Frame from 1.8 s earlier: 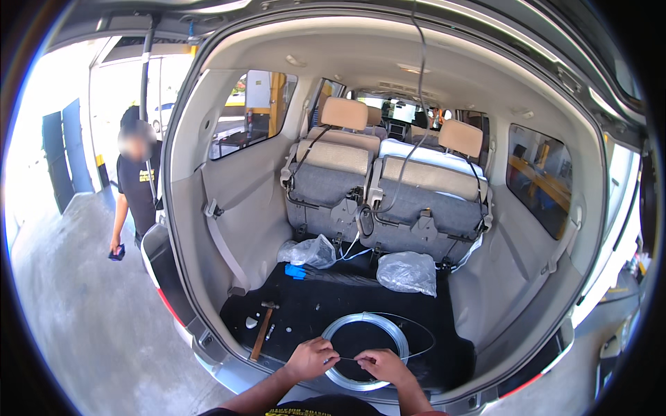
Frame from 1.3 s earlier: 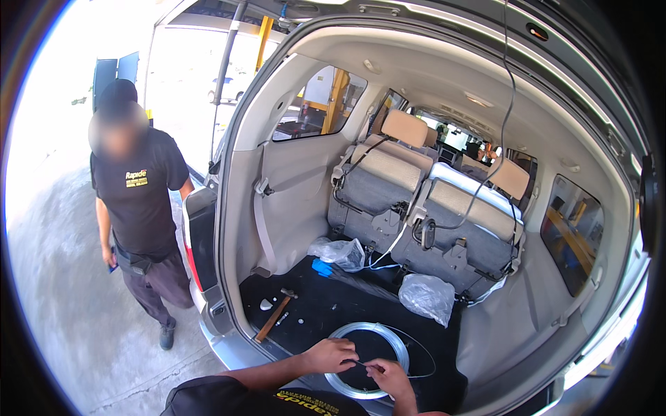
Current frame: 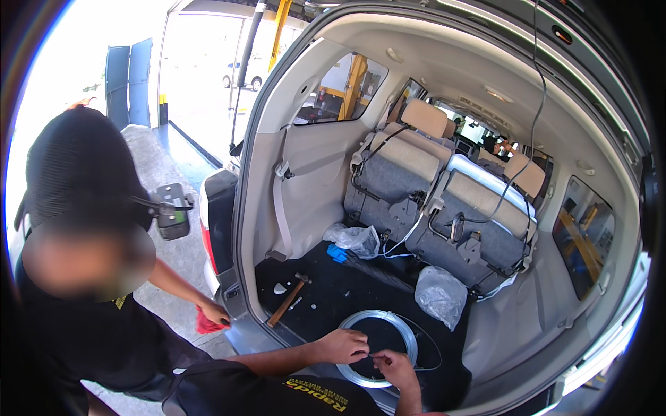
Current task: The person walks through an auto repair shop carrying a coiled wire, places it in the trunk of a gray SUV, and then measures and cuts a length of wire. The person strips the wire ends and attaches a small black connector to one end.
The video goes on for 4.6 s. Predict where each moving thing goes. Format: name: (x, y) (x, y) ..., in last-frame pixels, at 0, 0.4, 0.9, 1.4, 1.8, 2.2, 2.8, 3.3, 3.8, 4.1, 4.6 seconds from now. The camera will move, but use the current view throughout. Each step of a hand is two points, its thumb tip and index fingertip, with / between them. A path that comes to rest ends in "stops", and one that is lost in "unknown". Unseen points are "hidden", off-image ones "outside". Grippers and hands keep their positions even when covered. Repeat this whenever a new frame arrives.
length of thin silver wire: (371, 355) (372, 353) (369, 355) (370, 357) (370, 357) (369, 357) (366, 359) (346, 358) (376, 385) (439, 384) (439, 382)
left hand: (365, 356)/(365, 351) (367, 355)/(368, 350) (364, 359)/(363, 354) (364, 357)/(361, 354) (364, 356)/(360, 352) (364, 357)/(362, 353) (362, 357)/(361, 355) (325, 344)/(324, 342) (360, 376)/(360, 374) (377, 387)/(382, 375) (330, 329)/(327, 327)
right hand: (377, 360)/(375, 356) (377, 358)/(376, 355) (370, 360)/(370, 359) (374, 363)/(376, 360) (376, 363)/(376, 360) (375, 363)/(375, 360) (372, 363)/(371, 359) (370, 374)/(370, 371) (408, 376)/(426, 374) (426, 396)/(446, 393) (428, 406)/(436, 399)

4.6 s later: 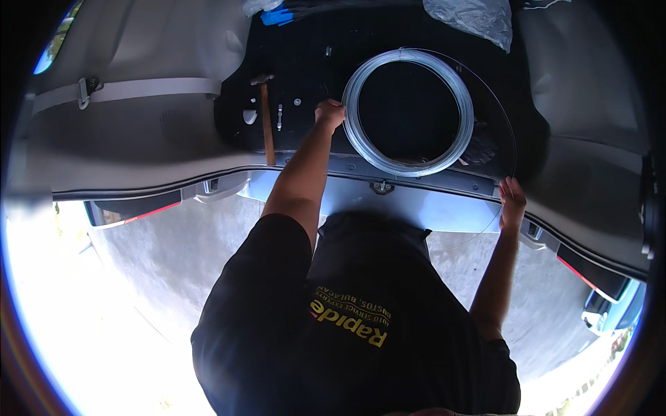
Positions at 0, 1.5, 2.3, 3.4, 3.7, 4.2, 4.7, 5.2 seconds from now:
length of thin silver wire: (514, 156) (313, 206) (315, 272) (312, 306) (319, 314) (296, 331) (271, 331) (306, 379)
left hand: (344, 107)/(339, 106) (308, 136)/(318, 139) (280, 240)/(285, 246) (208, 236)/(216, 244) (200, 251)/(210, 259) (70, 254)/(74, 263) (44, 275)/(50, 286) (86, 255)/(94, 258)
right hand: (505, 193)/(513, 178) (322, 227)/(317, 216) (329, 280)/(332, 268) (345, 313)/(348, 310) (400, 313)/(403, 318) (359, 311)/(365, 313) (387, 292)/(392, 297) (418, 360)/(414, 367)

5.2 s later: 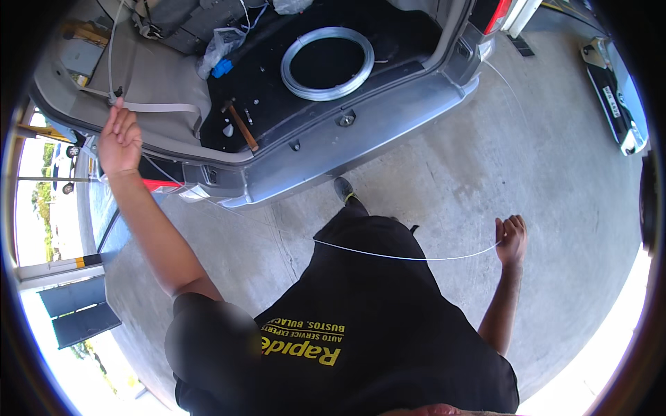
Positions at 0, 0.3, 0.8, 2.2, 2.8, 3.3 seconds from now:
length of thin silver wire: (349, 250) (360, 213) (352, 229) (314, 111) (369, 58) (288, 72)
left hand: (112, 111)/(120, 102) (152, 94)/(163, 85) (181, 121)/(187, 117) (77, 175)/(84, 167) (138, 98)/(148, 96) (227, 24)/(235, 23)
right hand: (501, 219)/(506, 231) (539, 216)/(540, 224) (520, 202)/(524, 205) (394, 33)/(390, 34) (371, 15)/(370, 14) (305, 21)/(303, 22)

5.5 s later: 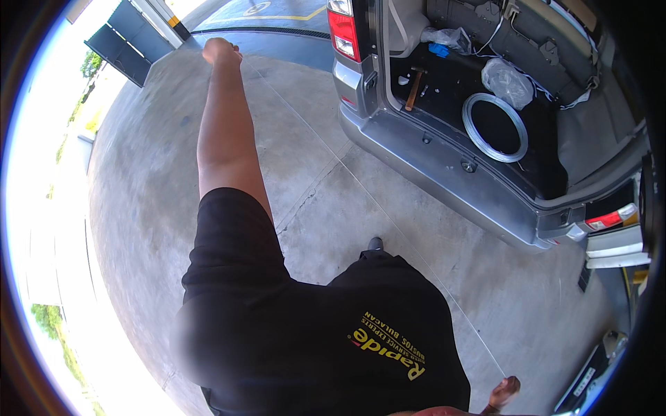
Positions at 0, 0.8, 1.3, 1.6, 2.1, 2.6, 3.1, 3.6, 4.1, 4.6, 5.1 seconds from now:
length of thin silver wire: (369, 196) (354, 265) (342, 316) (379, 360) (448, 286) (543, 203) (591, 258) (568, 253) (621, 137) (566, 44) (572, 36)
left hand: (216, 44)/(217, 41) (195, 61)/(198, 59) (274, 79)/(279, 84) (324, 157)/(329, 161) (312, 131)/(322, 131) (362, 165)/(355, 168) (333, 86)/(317, 108) (316, 95)/(292, 111) (391, 40)/(398, 52) (491, 14)/(493, 20) (524, 10)/(527, 13)
right hand: (506, 378)/(506, 384) outside (494, 408)/(495, 411) (484, 401)/(487, 406) (491, 371)/(490, 378) (535, 356)/(528, 359) (597, 364)/(591, 373) (586, 377)/(578, 387) (594, 267)/(586, 262) (574, 204)/(568, 203) (586, 119)/(578, 113)

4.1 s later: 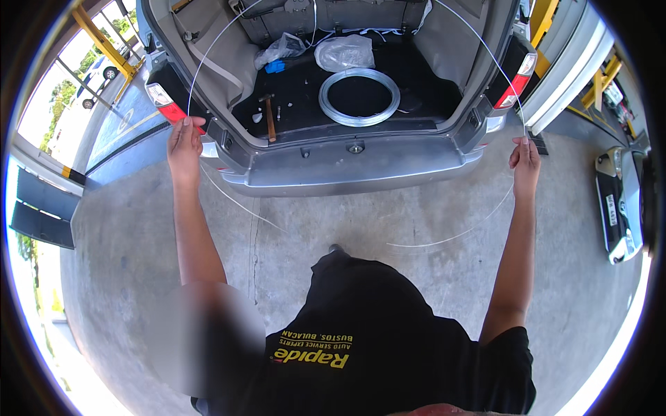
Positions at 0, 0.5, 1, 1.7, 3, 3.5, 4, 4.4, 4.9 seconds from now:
length of thin silver wire: (442, 5) outside outside (349, 18) outside outside outside outside outside
left hand: (187, 119)/(200, 123) (272, 13)/(278, 16) outside outside/(340, 1) outside outside outside outside outside
right hand: (524, 137)/(512, 140) (467, 102)/(462, 105) (426, 24)/(416, 26) (350, 3)/outside outside outside outside outside outside

